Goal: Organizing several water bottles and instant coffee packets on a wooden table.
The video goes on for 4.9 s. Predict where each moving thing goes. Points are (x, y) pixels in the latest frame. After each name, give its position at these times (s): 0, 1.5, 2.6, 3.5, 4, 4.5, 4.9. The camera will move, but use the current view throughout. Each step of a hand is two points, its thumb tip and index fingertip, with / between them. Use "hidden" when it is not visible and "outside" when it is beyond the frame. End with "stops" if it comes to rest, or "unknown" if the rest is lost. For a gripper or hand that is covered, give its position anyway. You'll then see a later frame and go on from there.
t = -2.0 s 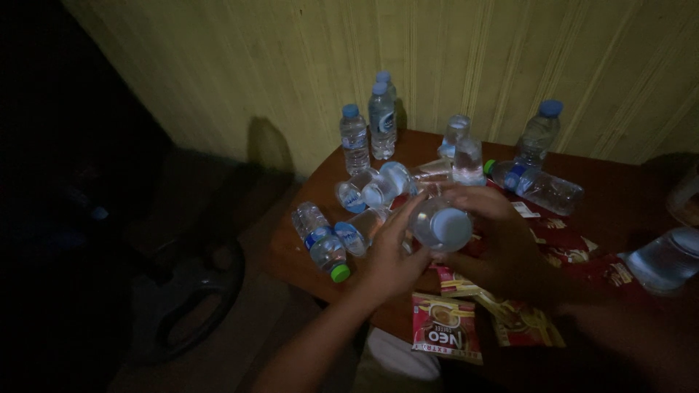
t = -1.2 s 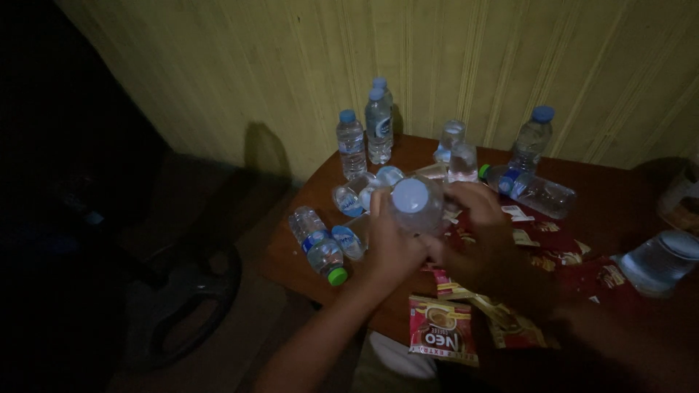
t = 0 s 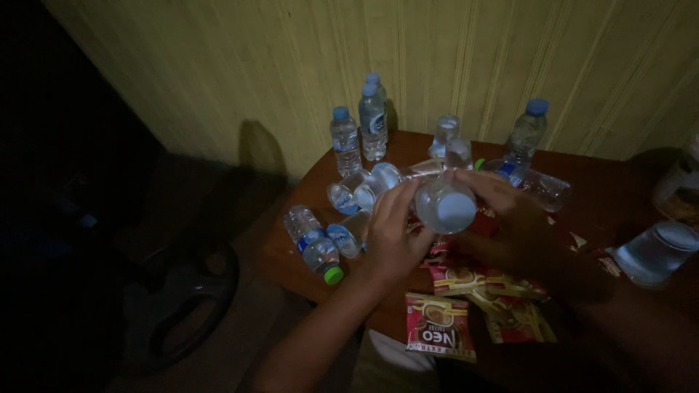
left hand: (435, 224)/(416, 178) (437, 229)/(414, 183) (453, 252)/(443, 200) (446, 256)/(442, 203) (446, 256)/(440, 203) (460, 253)/(432, 191) (446, 258)/(420, 189)
right hand: (452, 245)/(456, 173) (449, 243)/(454, 179) (484, 175)/(464, 160) (477, 185)/(460, 161) (477, 185)/(463, 163) (459, 207)/(464, 173) (480, 187)/(464, 178)

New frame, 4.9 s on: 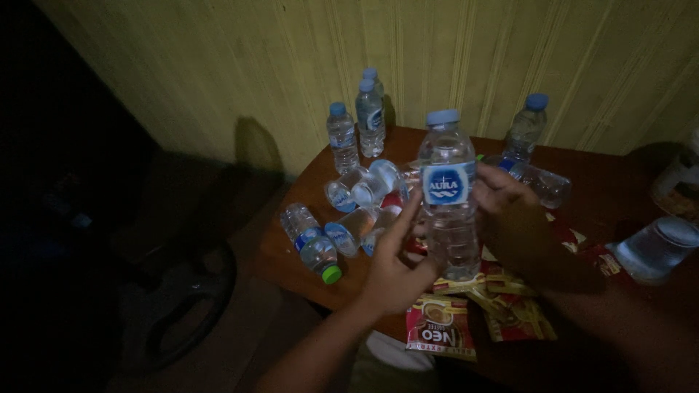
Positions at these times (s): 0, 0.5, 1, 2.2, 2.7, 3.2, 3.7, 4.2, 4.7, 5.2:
Aura water bottle with blue cap: (449, 196) (449, 198) (449, 197) (605, 186) outside outside outside outside outside outside
left hand: (443, 256)/(416, 186) (456, 265)/(420, 191) (455, 262)/(419, 191) (572, 262)/(553, 169) outside outside outside outside outside outside
right hand: (477, 184)/(460, 174) (478, 181)/(451, 177) (476, 183)/(451, 176) (635, 185)/(607, 162) outside outside outside outside outside outside

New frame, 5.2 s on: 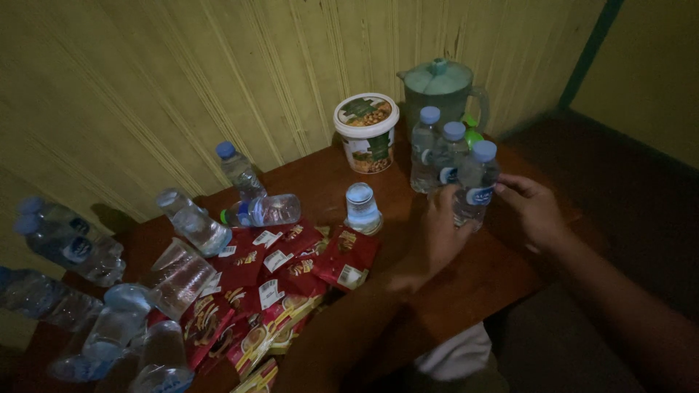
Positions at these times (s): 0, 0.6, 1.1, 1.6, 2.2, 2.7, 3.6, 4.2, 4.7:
Aura water bottle with blue cap: (475, 188) (475, 188) (441, 216) (441, 216) (441, 216) hidden hidden hidden hidden
Aura water bottle with blue cap: (68, 227) (68, 227) (68, 227) (68, 227) (68, 227) (68, 227) (68, 227) (58, 223) (3, 187)
left hand: (476, 221)/(456, 184) (474, 222)/(454, 184) (403, 274)/(399, 264) (270, 339)/(266, 355) (248, 378)/outside (196, 372)/(187, 356) outside (41, 205)/(15, 199) outside
right hand: (498, 187)/(493, 179) (497, 186)/(493, 178) (474, 249)/(471, 244) (383, 288)/(392, 289) (327, 325)/(330, 321) (323, 299)/(310, 290) (61, 198)/(63, 181) (65, 221)/(65, 213) (32, 196)/(35, 181)

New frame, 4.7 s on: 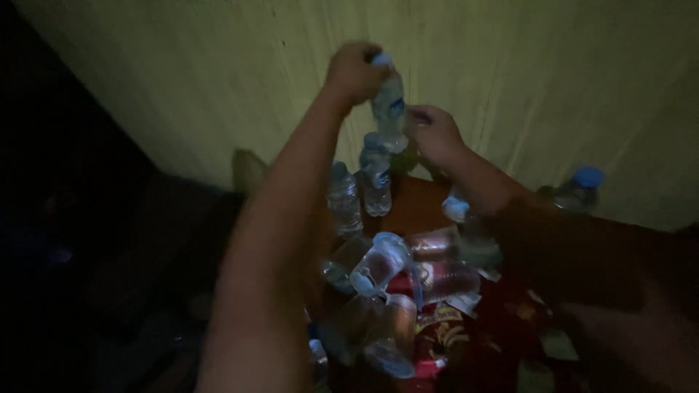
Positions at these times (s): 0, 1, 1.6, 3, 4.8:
Aura water bottle with blue cap: (389, 104) (573, 375) (607, 380) (583, 383) outside
left hand: (393, 68)/(377, 47) (575, 279)/(561, 207) (569, 249)/(567, 197) (553, 284)/(567, 257) (573, 335)/(585, 281)
right hand: (405, 124)/(409, 110) outside/(555, 361) outside outside unknown

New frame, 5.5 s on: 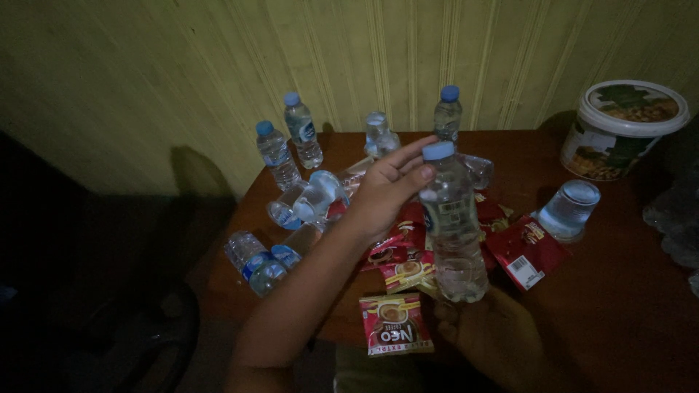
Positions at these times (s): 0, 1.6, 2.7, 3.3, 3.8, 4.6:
left hand: (430, 169)/(435, 140) (416, 171)/(421, 166) (432, 200)/(430, 168) (429, 198)/(426, 167) (434, 208)/(428, 167) (436, 223)/(427, 164)
right hand: (493, 281)/(464, 270) (471, 222)/(458, 211) (459, 302)/(485, 274) (459, 301)/(491, 271) (464, 328)/(497, 291) (501, 289)/(477, 256)

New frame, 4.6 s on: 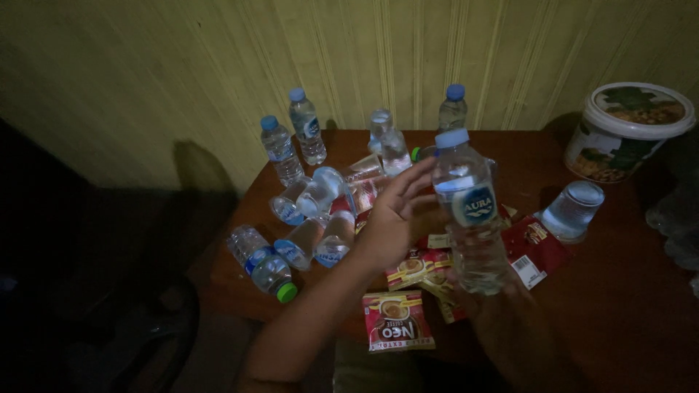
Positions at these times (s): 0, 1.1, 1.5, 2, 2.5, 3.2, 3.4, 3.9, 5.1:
Aura water bottle with blue cap: (470, 214) (474, 217) (477, 218) (480, 225) (474, 222) (472, 220) (473, 215) (491, 211) (473, 180)
left hand: (442, 220)/(433, 161) (448, 226)/(441, 166) (451, 239)/(439, 167) (476, 254)/(456, 171) (472, 258)/(449, 168) (466, 255)/(439, 167) (464, 241)/(447, 161) (484, 249)/(473, 162) (459, 211)/(454, 149)
right hand: (505, 287)/(481, 254) (521, 319)/(482, 298) (517, 274)/(476, 264) (490, 278)/(457, 279) (485, 281)/(452, 285) (489, 277)/(459, 285) (495, 276)/(469, 278) (527, 246)/(496, 246) (468, 203)/(462, 172)

